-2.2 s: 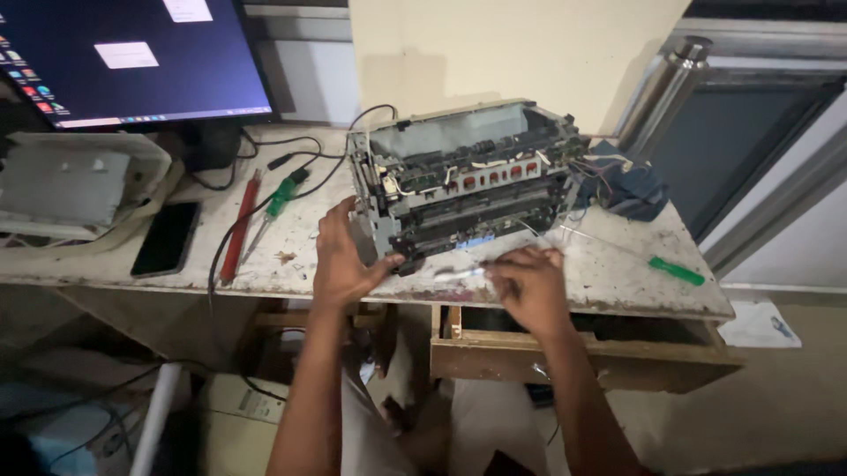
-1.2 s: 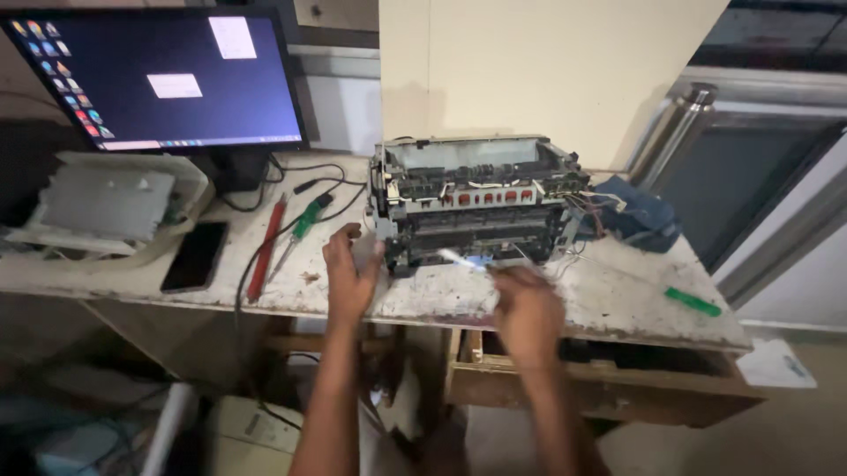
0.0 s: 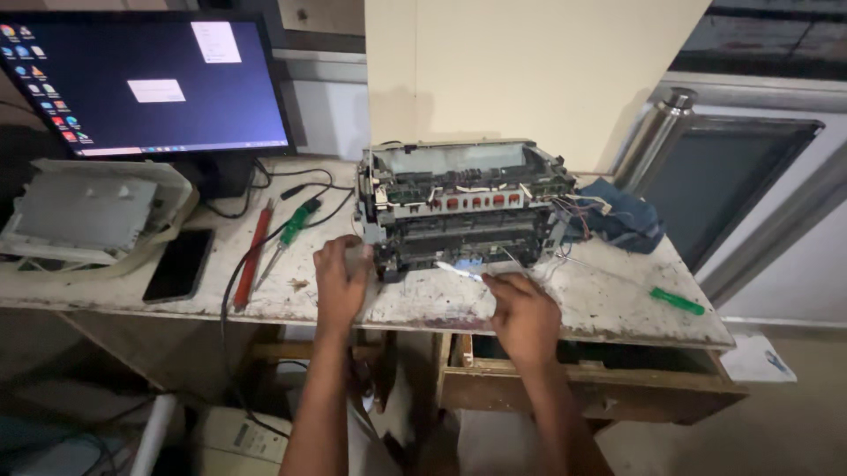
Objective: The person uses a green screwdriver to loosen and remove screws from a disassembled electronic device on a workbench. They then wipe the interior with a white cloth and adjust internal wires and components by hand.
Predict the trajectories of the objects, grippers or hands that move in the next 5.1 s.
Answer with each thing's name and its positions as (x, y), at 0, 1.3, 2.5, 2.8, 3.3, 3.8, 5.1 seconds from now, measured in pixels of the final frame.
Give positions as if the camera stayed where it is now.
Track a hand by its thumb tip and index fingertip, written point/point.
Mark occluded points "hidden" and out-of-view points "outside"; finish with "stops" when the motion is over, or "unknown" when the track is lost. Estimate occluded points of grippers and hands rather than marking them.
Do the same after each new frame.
white and blue toothbrush: (474, 276) (510, 271) (544, 259) (540, 261) (539, 266) (548, 267) (486, 262)
right hand: (503, 308)/(492, 275) (536, 281)/(526, 264) (572, 282)/(559, 267) (567, 291)/(554, 273) (567, 291)/(553, 271) (568, 277)/(567, 268) (515, 286)/(503, 271)

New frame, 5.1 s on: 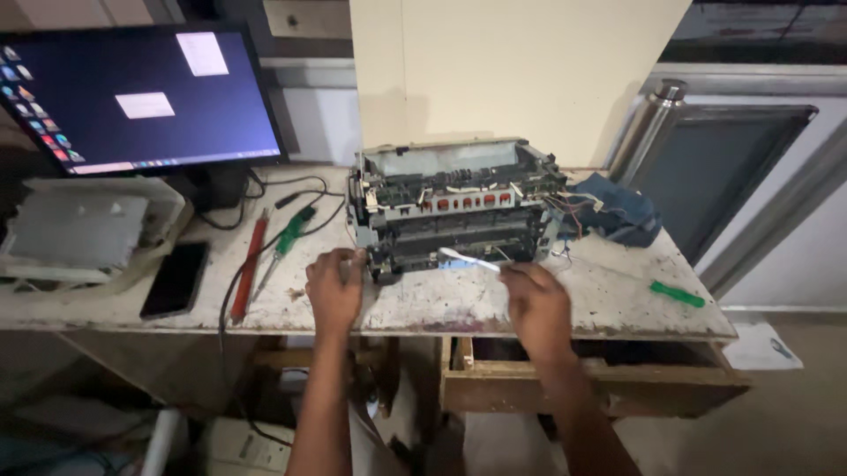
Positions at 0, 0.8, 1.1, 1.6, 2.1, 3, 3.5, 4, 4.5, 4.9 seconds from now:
white and blue toothbrush: (484, 264) (567, 246) (585, 243) (577, 256) (574, 252) (565, 254) (547, 257) (616, 284) stops
left hand: (361, 254)/(353, 255) (359, 257)/(352, 257) (358, 257)/(352, 256) (355, 254)/(348, 258) (355, 250)/(346, 254) (355, 253)/(347, 257) (357, 255)/(349, 260) (350, 254)/(341, 255) (518, 192)/(487, 150) (512, 206)/(476, 176)
right hand: (514, 288)/(501, 274) (584, 261)/(590, 256) (609, 260)/(607, 260) (601, 266)/(600, 263) (590, 281)/(581, 264) (572, 272)/(576, 265) (561, 267)/(569, 258) (639, 294)/(635, 277) (612, 289)/(615, 281) (606, 296)/(612, 286)

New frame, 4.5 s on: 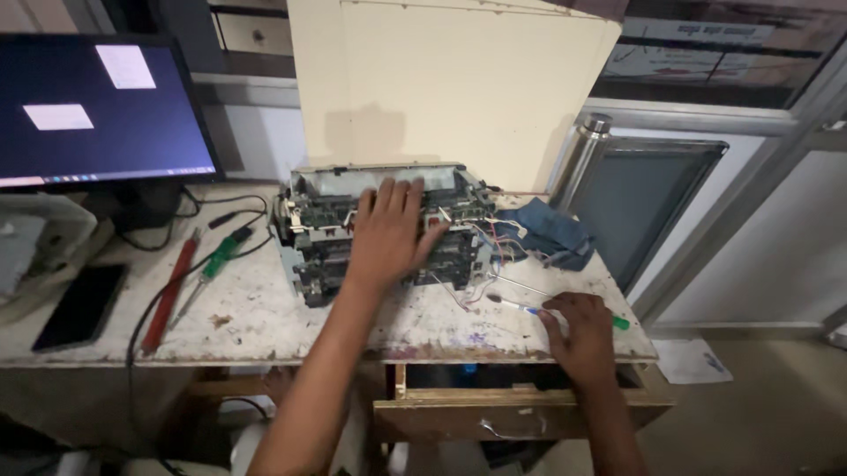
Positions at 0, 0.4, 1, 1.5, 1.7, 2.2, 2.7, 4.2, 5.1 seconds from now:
disassembled printer chassis: (384, 231) (380, 239) (335, 239) (313, 245) (318, 245) stops
printer wires with white connectors: (499, 237) (499, 237) (499, 237) (439, 267) (447, 245) (429, 245) (432, 260) (433, 211) (432, 260)
left hand: (446, 221)/(416, 180) (443, 235)/(408, 205) (383, 243)/(363, 206) (413, 248)/(398, 213) (417, 258)/(404, 204) (414, 267)/(421, 224) (413, 264)/(421, 228) (405, 271)/(415, 234) (419, 261)/(409, 195)
right hand: (544, 314)/(547, 306) (540, 321)/(545, 311) (553, 319)/(552, 305) (455, 286)/(461, 266) (460, 242)/(470, 227) (424, 246)/(447, 217) (437, 261)/(438, 254) (432, 178)/(440, 171) (447, 267)/(450, 265)

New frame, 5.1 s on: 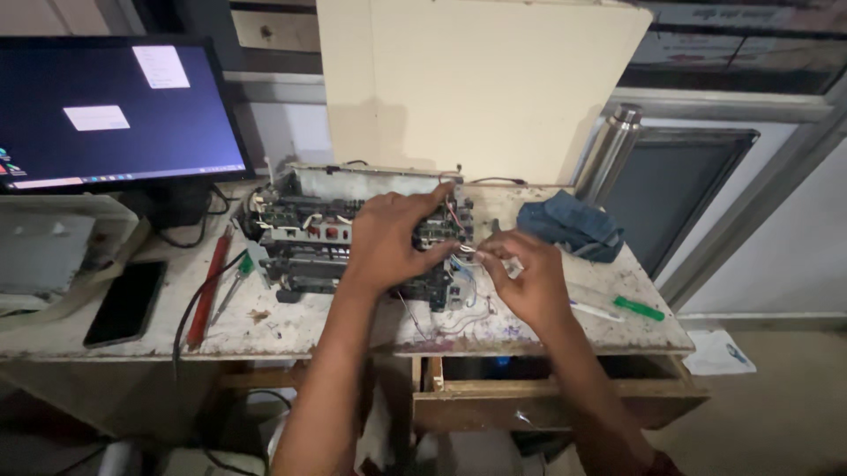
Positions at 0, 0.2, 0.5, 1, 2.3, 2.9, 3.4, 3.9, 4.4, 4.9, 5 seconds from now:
printer wires with white connectors: (467, 249) (469, 249) (473, 246) (469, 237) (469, 232) (473, 226) (470, 233) (475, 229) (471, 236) (471, 244) (471, 243)
left hand: (455, 249)/(447, 183) (460, 248)/(449, 184) (460, 246)/(450, 183) (457, 243)/(444, 188) (461, 233)/(438, 179) (463, 232)/(443, 177) (461, 233)/(438, 187) (461, 235)/(439, 192) stops
right hand: (482, 256)/(484, 254) (470, 252)/(480, 251) (475, 250)/(477, 245) (476, 241)/(477, 237) (475, 234)/(473, 240) (474, 227)/(477, 221) (480, 236)/(477, 229) (477, 229)/(481, 218) (479, 233)/(480, 230) (482, 253)/(477, 246) (485, 257)/(479, 247)

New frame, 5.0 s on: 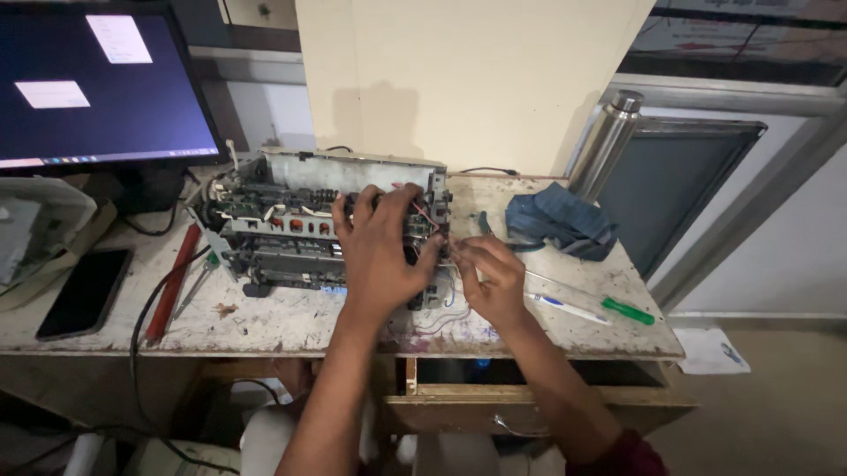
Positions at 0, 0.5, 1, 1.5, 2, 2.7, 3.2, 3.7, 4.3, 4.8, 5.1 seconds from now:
disassembled printer chassis: (327, 225) (335, 225) (346, 227) (339, 231) (317, 230) stops
printer wires with white connectors: (449, 242) (456, 239) (458, 238) (458, 241) (462, 231) (431, 263) (424, 250) (432, 257) (443, 258) (455, 252) (440, 257)
left hand: (436, 240)/(414, 189) (435, 240)/(416, 190) (429, 231)/(421, 193) (416, 243)/(419, 189) (415, 252)/(412, 192) (403, 253)/(413, 193) (408, 252)/(412, 192) (408, 243)/(414, 193) (424, 250)/(415, 196) stops
right hand: (463, 257)/(457, 246) (469, 252)/(466, 236) (466, 247)/(466, 231) (465, 253)/(471, 230) (475, 229)/(484, 217) (421, 276)/(444, 264) (431, 252)/(430, 244) (429, 258)/(437, 272) (444, 260)/(462, 276) (460, 259)/(473, 261) (441, 269)/(447, 265)

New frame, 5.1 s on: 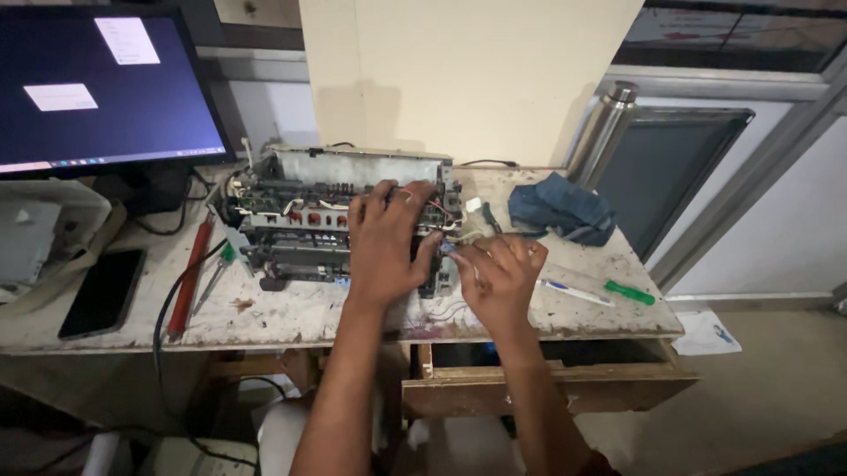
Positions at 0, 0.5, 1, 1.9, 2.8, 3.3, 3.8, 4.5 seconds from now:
printer wires with white connectors: (454, 245) (462, 235) (468, 256) (434, 259) (430, 236) (434, 231) (453, 245) (459, 235)
left hand: (437, 236)/(429, 187) (446, 244)/(432, 188) (445, 245)/(428, 190) (411, 253)/(423, 184) (419, 242)/(425, 185) (423, 239)/(425, 186) (435, 239)/(427, 189) (440, 236)/(431, 187)
right hand: (456, 255)/(461, 252) (469, 237)/(472, 236) (458, 279)/(470, 271) (437, 268)/(435, 263) (439, 237)/(437, 234) (436, 229)/(446, 239) (455, 252)/(465, 267) (467, 237)/(487, 242)

